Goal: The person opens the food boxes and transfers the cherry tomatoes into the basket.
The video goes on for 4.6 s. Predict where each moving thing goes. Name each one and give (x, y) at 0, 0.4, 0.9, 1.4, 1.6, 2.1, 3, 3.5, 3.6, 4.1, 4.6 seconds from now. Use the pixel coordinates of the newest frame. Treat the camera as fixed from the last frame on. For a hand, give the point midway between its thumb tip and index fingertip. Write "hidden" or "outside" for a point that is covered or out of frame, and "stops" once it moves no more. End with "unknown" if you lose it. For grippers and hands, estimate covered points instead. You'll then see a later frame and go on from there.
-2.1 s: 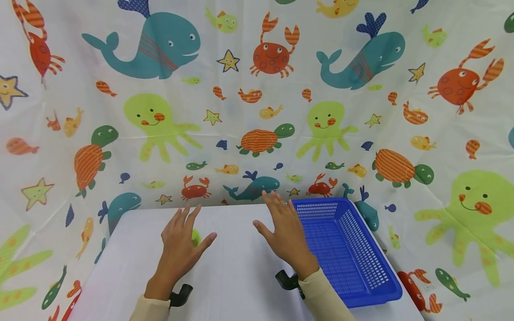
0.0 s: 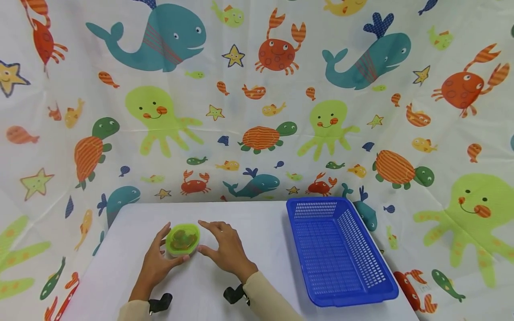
green plastic lid: (182, 238) (182, 238) (182, 237) (182, 237) (182, 238) (183, 237) (184, 233) (198, 228) (201, 229) (215, 233) (222, 238)
right hand: (192, 236) (185, 241) (179, 247) (179, 250) (181, 250) (182, 253) (184, 246) (198, 242) (202, 242) (215, 246) (223, 250)

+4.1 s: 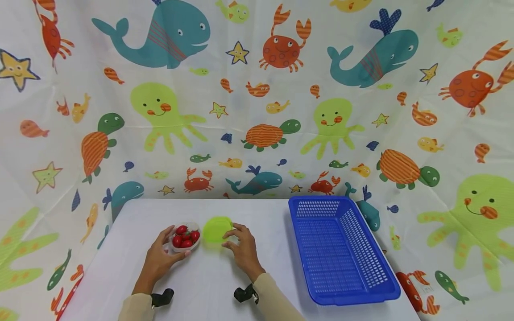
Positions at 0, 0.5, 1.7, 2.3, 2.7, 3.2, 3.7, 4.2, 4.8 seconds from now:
green plastic lid: (218, 230) (224, 236) (229, 237) stops
right hand: (218, 243) (225, 247) (229, 251) (223, 241) (206, 233) (187, 232) (180, 231) stops

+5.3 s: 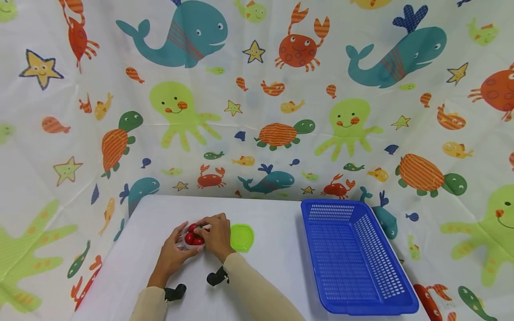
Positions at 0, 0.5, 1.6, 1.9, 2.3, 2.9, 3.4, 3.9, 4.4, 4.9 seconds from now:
red cherry tomato: hidden (200, 227) (217, 210) (224, 206) (239, 199) (262, 195) (283, 196) (306, 200) (317, 208) (321, 216)
right hand: (190, 226) (192, 223) (211, 209) (220, 205) (236, 200) (260, 194) (282, 195) (306, 199) (316, 208) (320, 215)

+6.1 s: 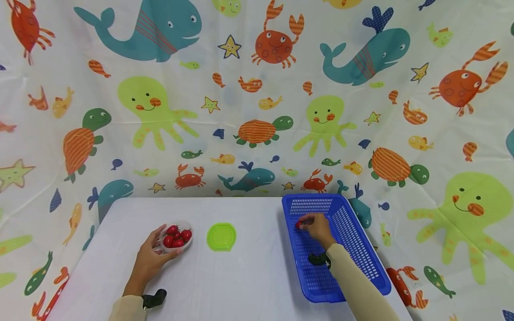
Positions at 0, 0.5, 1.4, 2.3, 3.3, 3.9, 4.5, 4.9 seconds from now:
right hand: (296, 225) (299, 227) (285, 207) (248, 207) (199, 219) (179, 227) (165, 234) (162, 235)

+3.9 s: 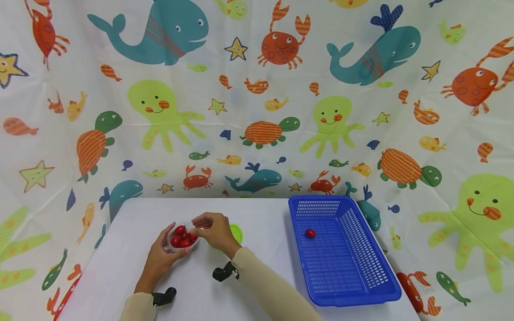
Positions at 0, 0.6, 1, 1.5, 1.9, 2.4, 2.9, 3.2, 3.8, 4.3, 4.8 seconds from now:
red cherry tomato: hidden hidden hidden hidden (175, 238) (175, 237) (177, 234) (180, 230) (190, 223) (205, 214) (222, 209)
right hand: (186, 227) (172, 233) (170, 235) (167, 239) (166, 240) (166, 238) (170, 232) (173, 230) (183, 222) (198, 214) (216, 208)

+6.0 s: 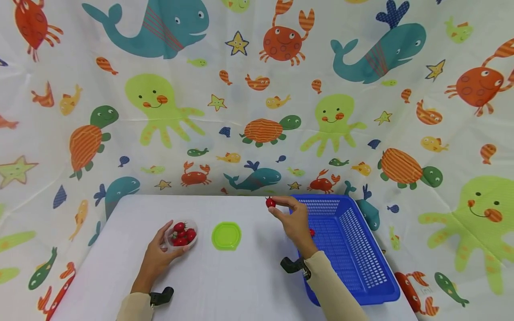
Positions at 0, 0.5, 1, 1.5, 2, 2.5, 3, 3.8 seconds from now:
red cherry tomato: (271, 203) (288, 201) (300, 204) (309, 207) (314, 210) (316, 216) (313, 221) (312, 225)
right hand: (267, 203) (285, 201) (297, 204) (305, 206) (311, 211) (313, 218) (311, 222) (314, 218)

